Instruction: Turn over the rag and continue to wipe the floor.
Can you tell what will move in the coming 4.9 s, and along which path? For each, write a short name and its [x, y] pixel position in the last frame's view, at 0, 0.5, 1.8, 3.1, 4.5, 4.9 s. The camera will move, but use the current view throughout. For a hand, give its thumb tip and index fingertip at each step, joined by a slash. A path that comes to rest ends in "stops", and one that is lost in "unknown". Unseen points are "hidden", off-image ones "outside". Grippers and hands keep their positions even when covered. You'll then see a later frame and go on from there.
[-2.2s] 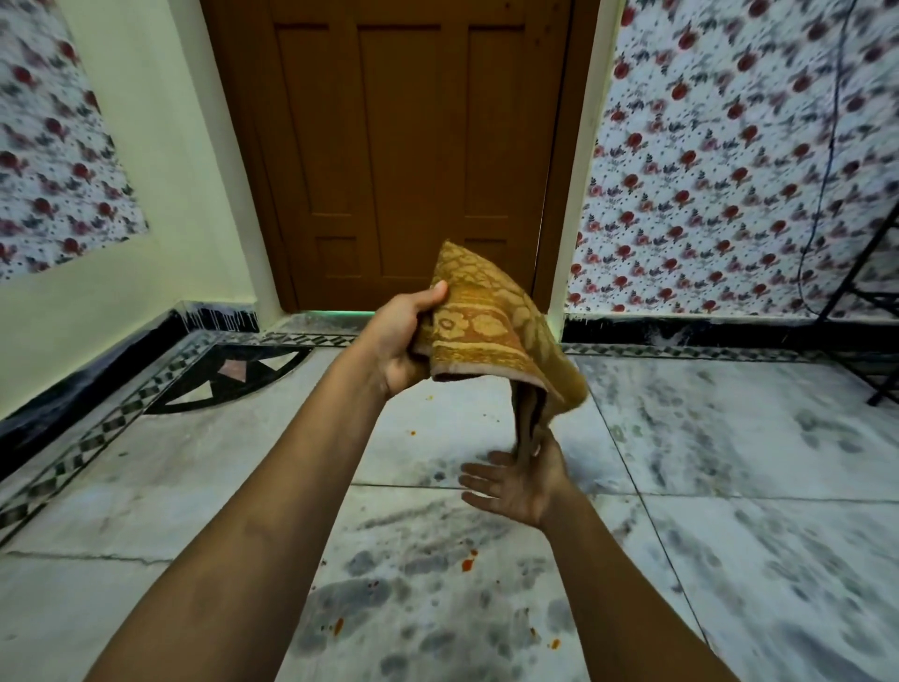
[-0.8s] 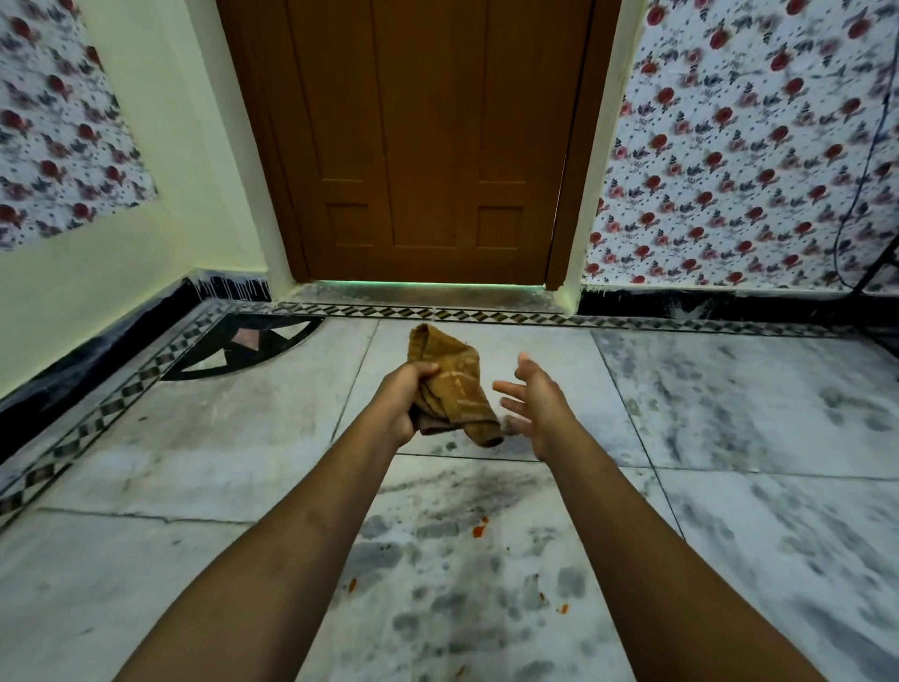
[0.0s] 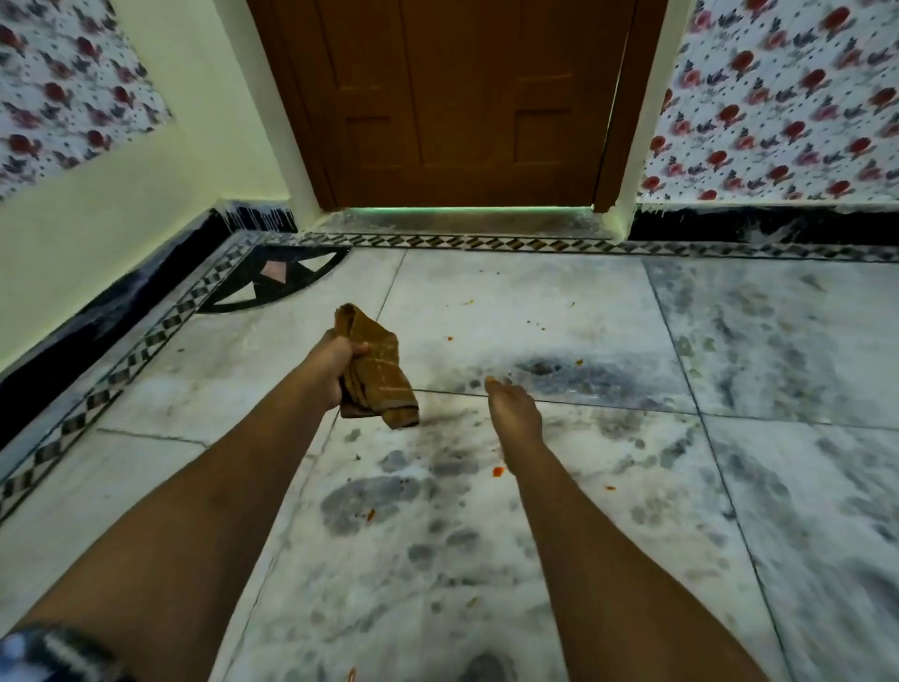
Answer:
mustard yellow patterned rag: [375, 368] [379, 310] [442, 336] [404, 299] [473, 314] [461, 300]
left hand: [365, 347]/[358, 337] [370, 322]/[367, 292] [466, 345]/[468, 323] [431, 296]/[422, 282] [498, 324]/[497, 306] [487, 305]/[482, 289]
right hand: [490, 376]/[499, 383] [488, 374]/[509, 354] [495, 363]/[511, 342] stops

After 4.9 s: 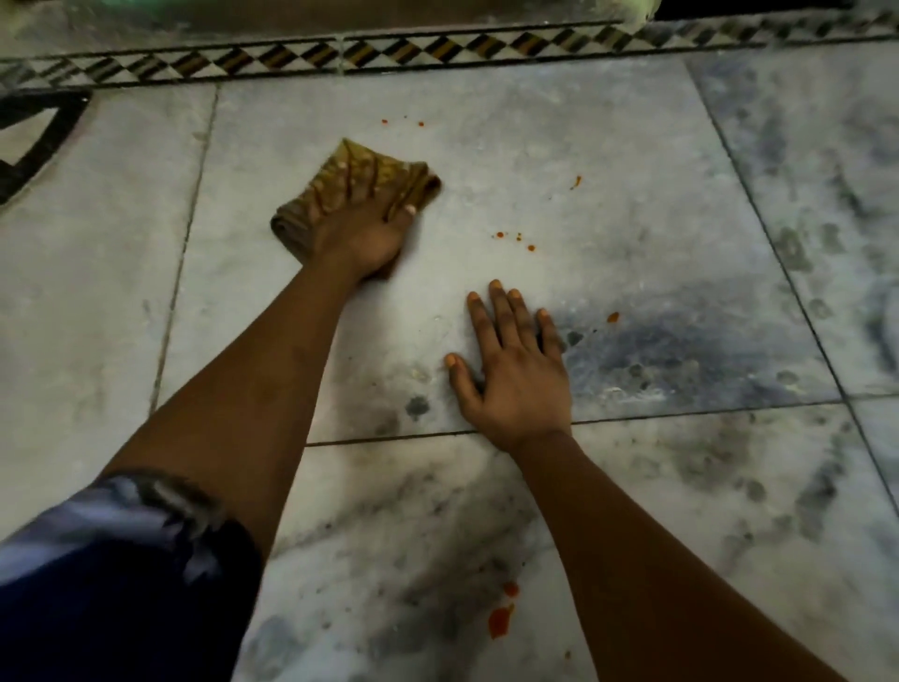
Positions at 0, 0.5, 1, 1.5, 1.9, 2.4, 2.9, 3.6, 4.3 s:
mustard yellow patterned rag: [355, 201] [357, 226] [356, 210] [418, 144] [383, 130] [468, 140] [545, 172] [485, 201] [474, 290]
left hand: [411, 205]/[396, 168] [405, 237]/[405, 194] [398, 238]/[393, 187] [457, 160]/[440, 113] [439, 131]/[415, 103] [522, 144]/[505, 109] [600, 183]/[593, 150] [531, 210]/[521, 173] [523, 310]/[515, 257]
right hand: [453, 353]/[474, 291] [598, 308]/[649, 263] [585, 311]/[637, 263] stops

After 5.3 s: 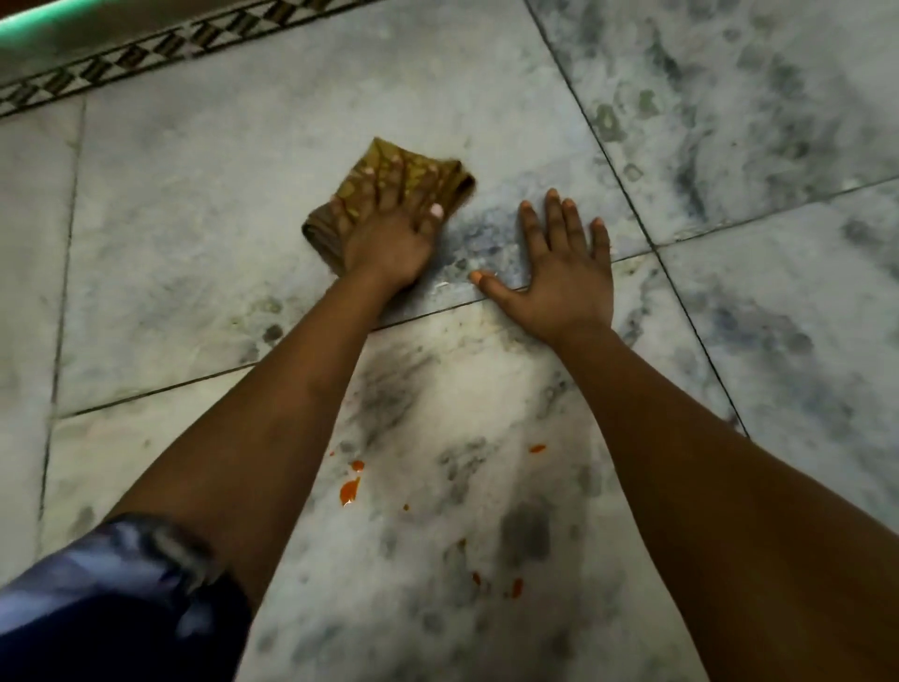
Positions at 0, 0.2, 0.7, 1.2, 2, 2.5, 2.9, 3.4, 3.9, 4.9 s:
mustard yellow patterned rag: [389, 207] [348, 270] [395, 268] [328, 246] [254, 322] [18, 550] outside outside [215, 505] [84, 550]
left hand: [438, 206]/[429, 169] [386, 288]/[387, 239] [456, 297]/[437, 237] [380, 240]/[352, 200] [272, 310]/[267, 280] outside outside outside/[67, 627] [271, 522]/[235, 454] [143, 539]/[91, 493]
right hand: [479, 272]/[528, 197] [479, 272]/[528, 195] [480, 274]/[529, 196] [479, 274]/[528, 199] [475, 278]/[525, 210] [342, 456]/[379, 352] [307, 589]/[338, 472] [349, 564]/[380, 459] [289, 632]/[386, 453] [335, 579]/[385, 453]

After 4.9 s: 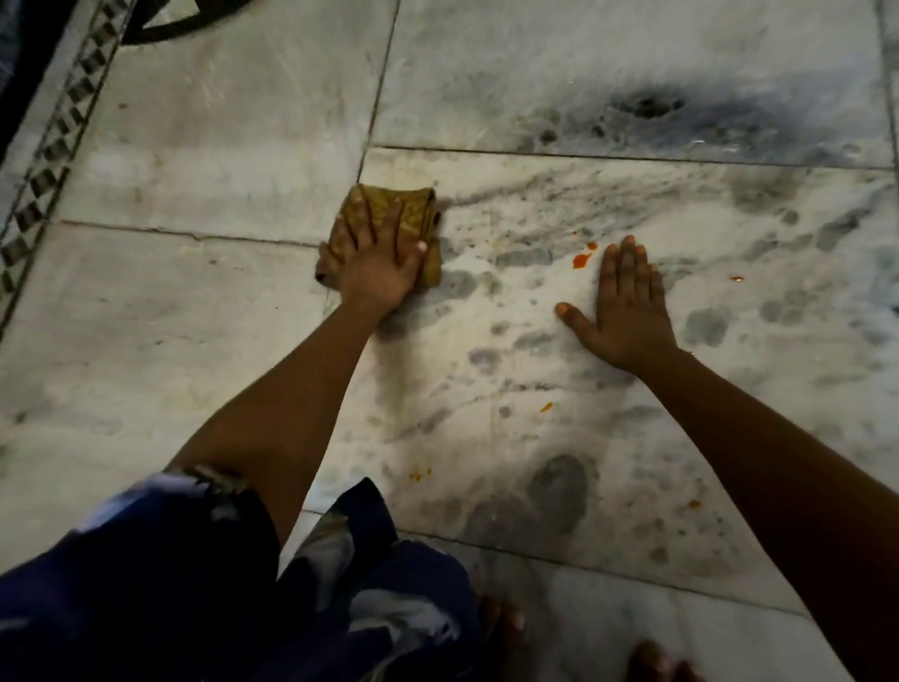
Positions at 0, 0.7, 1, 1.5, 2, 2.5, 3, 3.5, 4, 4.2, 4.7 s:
mustard yellow patterned rag: [381, 236] [405, 216] [444, 315] [557, 264] [562, 282] [563, 277] [574, 275] [609, 296] [618, 279] [588, 283] [681, 293]
left hand: [421, 244]/[393, 202] [445, 228]/[419, 182] [472, 350]/[473, 294] [586, 297]/[592, 244] [586, 317]/[599, 259] [591, 309]/[600, 253] [605, 302]/[617, 255] [637, 330]/[649, 281] [639, 312]/[658, 259] [611, 308]/[624, 266] [705, 329]/[718, 290]
right hand: [560, 308]/[613, 247] [556, 308]/[612, 248] [574, 323]/[633, 263] [596, 334]/[660, 272] [594, 333]/[660, 271] [599, 333]/[657, 276] [665, 339]/[715, 301] [709, 383]/[754, 337] [707, 383]/[753, 338] [708, 382]/[755, 338] [744, 394]/[786, 349]

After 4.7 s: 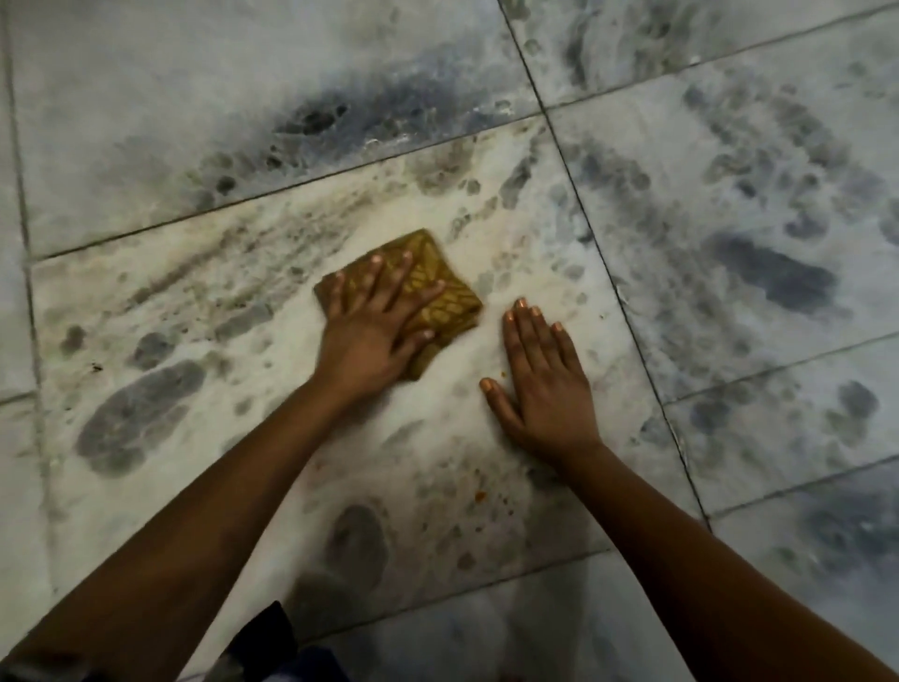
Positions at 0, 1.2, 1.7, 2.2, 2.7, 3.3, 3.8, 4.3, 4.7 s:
mustard yellow patterned rag: [400, 300] [330, 314] [334, 362] [457, 416] [504, 379] [441, 429] [492, 502] [469, 414] [428, 345]
left hand: [432, 326]/[437, 281] [375, 312]/[357, 259] [383, 373]/[375, 313] [497, 447]/[521, 395] [546, 412]/[571, 363] [481, 467]/[504, 410] [548, 534]/[550, 469] [522, 439]/[512, 377] [478, 362]/[470, 306]
right hand: [486, 374]/[511, 313] [509, 398]/[533, 331] [509, 402]/[534, 334] [575, 424]/[602, 363] [577, 428]/[603, 363] [575, 427]/[605, 362] [588, 417]/[604, 358] stops

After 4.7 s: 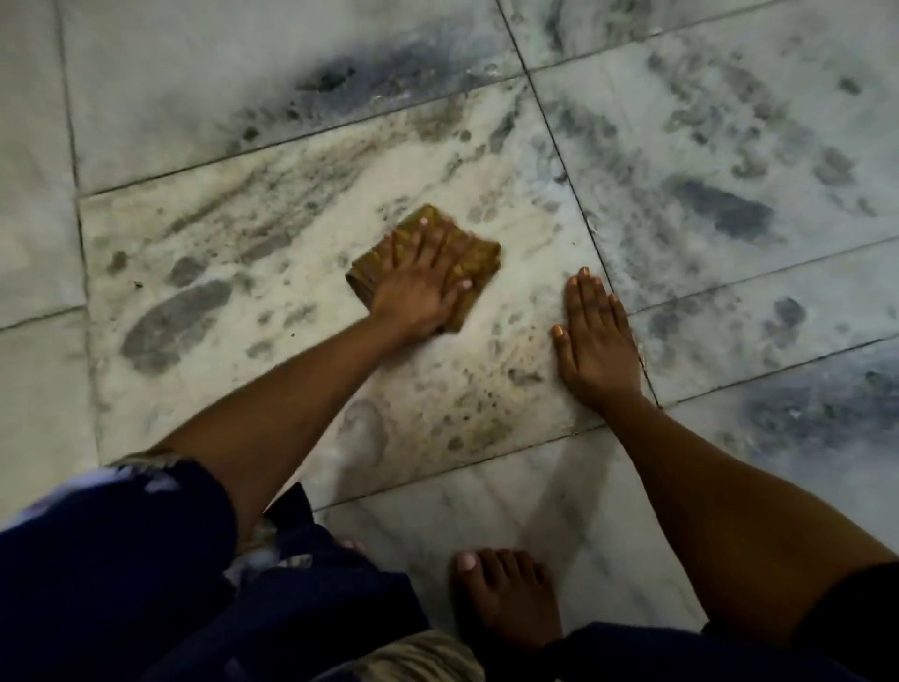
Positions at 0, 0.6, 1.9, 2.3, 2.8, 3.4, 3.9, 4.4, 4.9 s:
mustard yellow patterned rag: [424, 267] [425, 292] [367, 411] [319, 315] [213, 312] [257, 420] [280, 467] [215, 481] [240, 456]
left hand: [467, 280]/[461, 235] [466, 308]/[467, 259] [402, 437]/[412, 386] [362, 324]/[346, 279] [243, 304]/[222, 264] [295, 420]/[273, 370] [325, 459]/[285, 416] [261, 473]/[220, 433] [281, 457]/[264, 409]
right hand: [559, 325]/[573, 280] [532, 309]/[548, 266] [470, 323]/[487, 272] [471, 320]/[488, 270] [409, 338]/[414, 282] stops

